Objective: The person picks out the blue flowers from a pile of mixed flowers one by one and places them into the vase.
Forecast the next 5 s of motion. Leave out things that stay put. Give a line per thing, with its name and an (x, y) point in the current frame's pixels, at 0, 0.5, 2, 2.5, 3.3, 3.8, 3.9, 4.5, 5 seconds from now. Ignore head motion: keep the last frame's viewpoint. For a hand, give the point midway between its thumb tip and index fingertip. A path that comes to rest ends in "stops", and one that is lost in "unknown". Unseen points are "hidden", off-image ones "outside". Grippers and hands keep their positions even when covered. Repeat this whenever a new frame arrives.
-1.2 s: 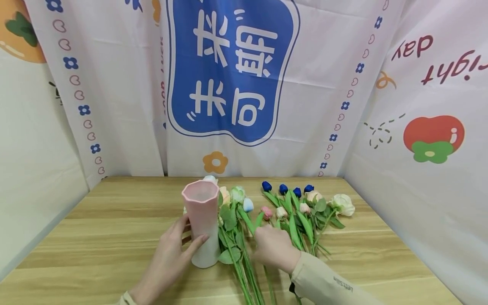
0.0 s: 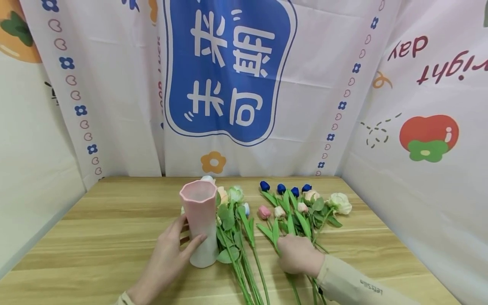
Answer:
pink tulip: (275, 237) (263, 214) (239, 228) stops
right hand: (279, 256) (267, 228) (243, 247) (246, 242) (292, 237) (295, 249) (295, 252) (294, 259) (294, 258)

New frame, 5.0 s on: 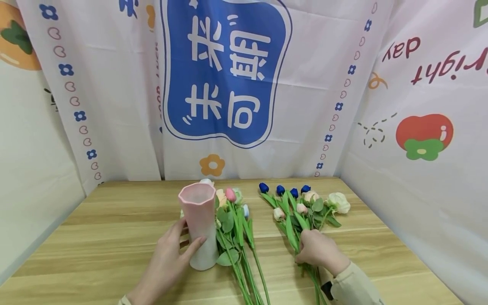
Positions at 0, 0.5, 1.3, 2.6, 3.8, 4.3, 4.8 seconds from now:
pale pink tulip: (291, 236) (291, 237) (291, 228) (248, 237) stops
right hand: (294, 259) (297, 255) (296, 244) (248, 258) (302, 234) (308, 243) (306, 247)

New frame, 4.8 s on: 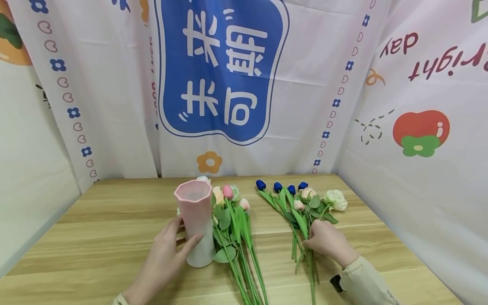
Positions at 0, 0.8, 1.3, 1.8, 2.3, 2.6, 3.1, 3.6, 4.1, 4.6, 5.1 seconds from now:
cream pink tulip: (304, 227) (302, 225) (301, 216) (280, 216) (232, 219) (230, 221) (234, 222) stops
right hand: (302, 244) (303, 239) (300, 231) (275, 230) (235, 236) (234, 240) (235, 240) (235, 242) (253, 235) (300, 223) (312, 227)

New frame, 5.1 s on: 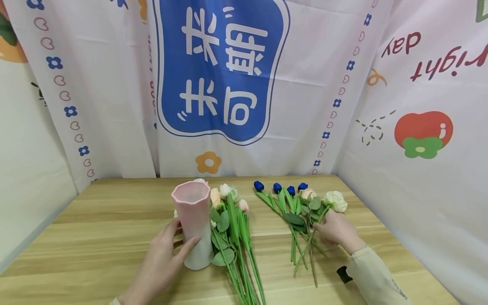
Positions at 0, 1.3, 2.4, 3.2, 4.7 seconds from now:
white rose: (320, 217) (316, 221) (310, 202) (265, 210) (227, 230)
right hand: (312, 229) (314, 232) (305, 215) (263, 227) (234, 255)

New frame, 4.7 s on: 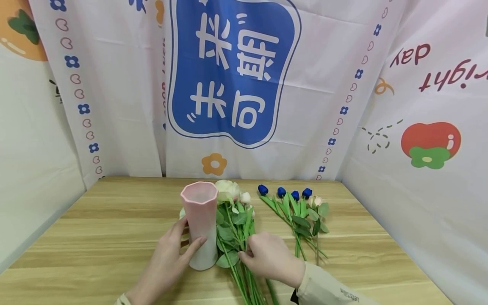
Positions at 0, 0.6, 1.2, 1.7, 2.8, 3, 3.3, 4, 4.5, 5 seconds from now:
right hand: (240, 256) (260, 239) (306, 229) (311, 237) (314, 240) (313, 239) (313, 239) (315, 236) (315, 236) (320, 237)

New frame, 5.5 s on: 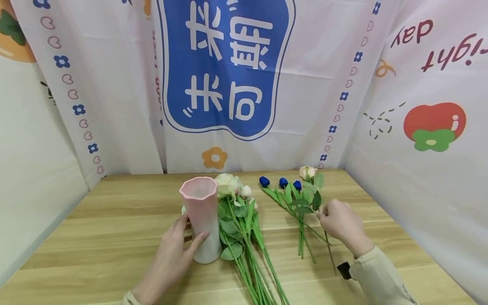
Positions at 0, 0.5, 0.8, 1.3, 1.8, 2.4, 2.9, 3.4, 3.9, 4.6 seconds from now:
peach rose: (316, 204) (293, 201) (268, 206) (232, 222) (235, 226) (231, 223) (223, 228) (223, 233) stops
right hand: (316, 219) (290, 220) (263, 225) (235, 249) (235, 252) (240, 244) (232, 247) (266, 227) (300, 233) (298, 236)

